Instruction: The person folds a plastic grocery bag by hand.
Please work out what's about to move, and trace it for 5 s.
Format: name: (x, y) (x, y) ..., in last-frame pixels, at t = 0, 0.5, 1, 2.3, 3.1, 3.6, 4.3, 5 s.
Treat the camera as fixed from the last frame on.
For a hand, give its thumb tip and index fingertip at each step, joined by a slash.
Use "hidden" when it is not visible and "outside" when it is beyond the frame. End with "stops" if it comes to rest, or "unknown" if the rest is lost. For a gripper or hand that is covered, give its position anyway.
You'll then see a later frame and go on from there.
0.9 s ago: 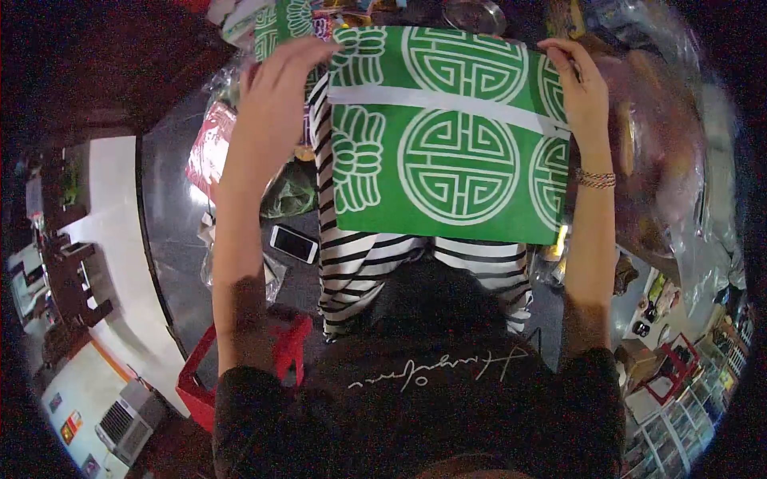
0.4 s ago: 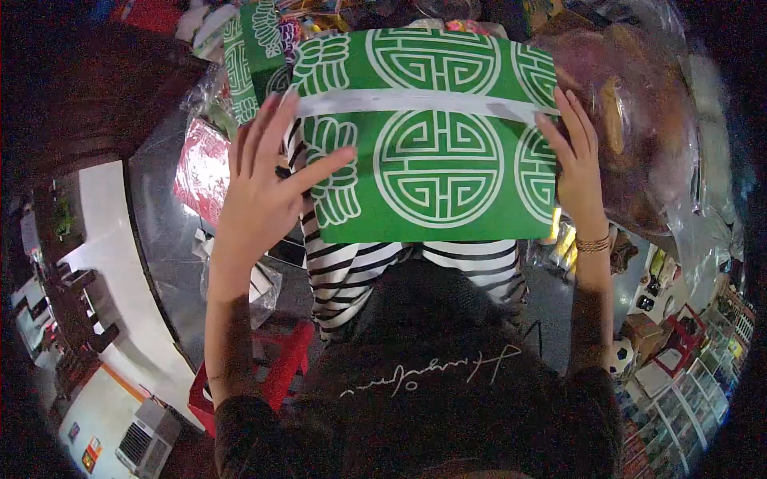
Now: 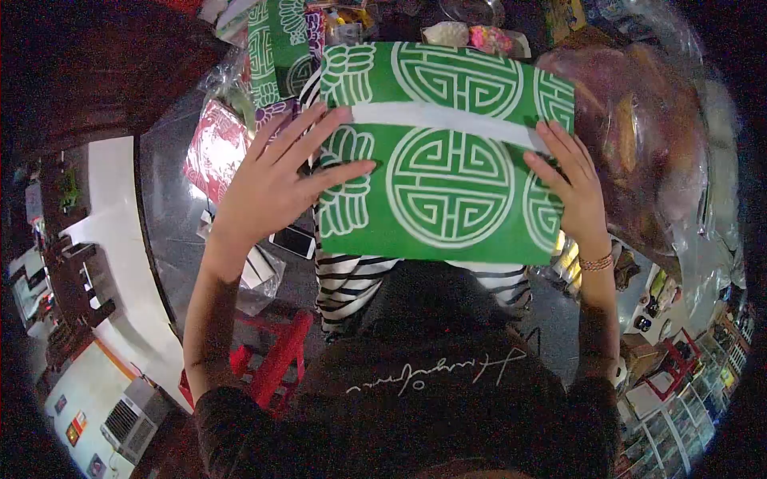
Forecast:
green sheet with white patterns: (446, 146) (421, 172) (419, 176) (417, 164) (401, 132) (409, 130) (414, 134) (406, 137)
left hand: (311, 175)/(362, 158) (305, 221)/(344, 202) (308, 237)/(348, 215) (297, 227)/(311, 198) (280, 170)/(289, 179) (290, 164)/(292, 175) (293, 160)/(295, 171) (303, 173)/(313, 142)
right hand: (549, 178)/(523, 151) (527, 222)/(500, 212) (531, 234)/(505, 210) (529, 219)/(519, 188) (542, 166)/(538, 173) (532, 160)/(533, 169) (527, 168)/(530, 177) (526, 170)/(516, 143)

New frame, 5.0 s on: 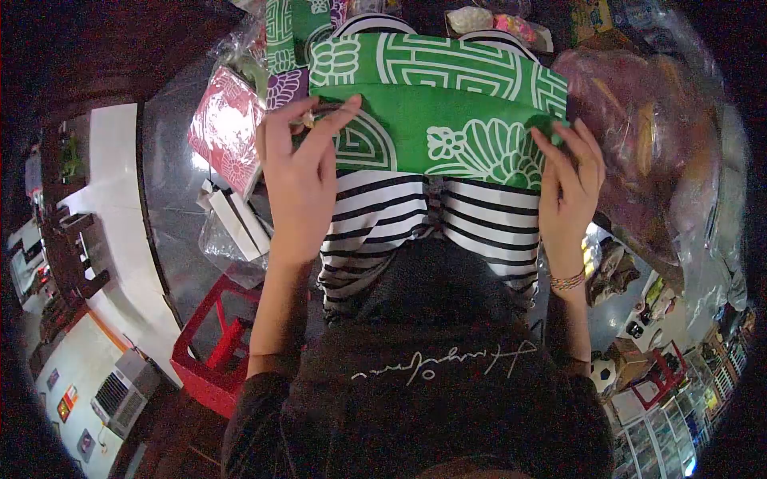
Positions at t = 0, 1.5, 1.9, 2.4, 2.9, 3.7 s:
green sheet with white patterns: (439, 110) (442, 107) (444, 98) (447, 108) (394, 77) (436, 86)
left hand: (324, 138)/(338, 104) (403, 157)/(403, 98) (406, 171)/(425, 126) (416, 182)/(420, 173) (343, 148)/(339, 151) (420, 141)/(416, 145)
right hand: (553, 159)/(546, 131) (466, 182)/(444, 130) (460, 173)/(443, 126) (463, 181)/(455, 166) (632, 138)/(633, 119) (531, 146)/(524, 130)

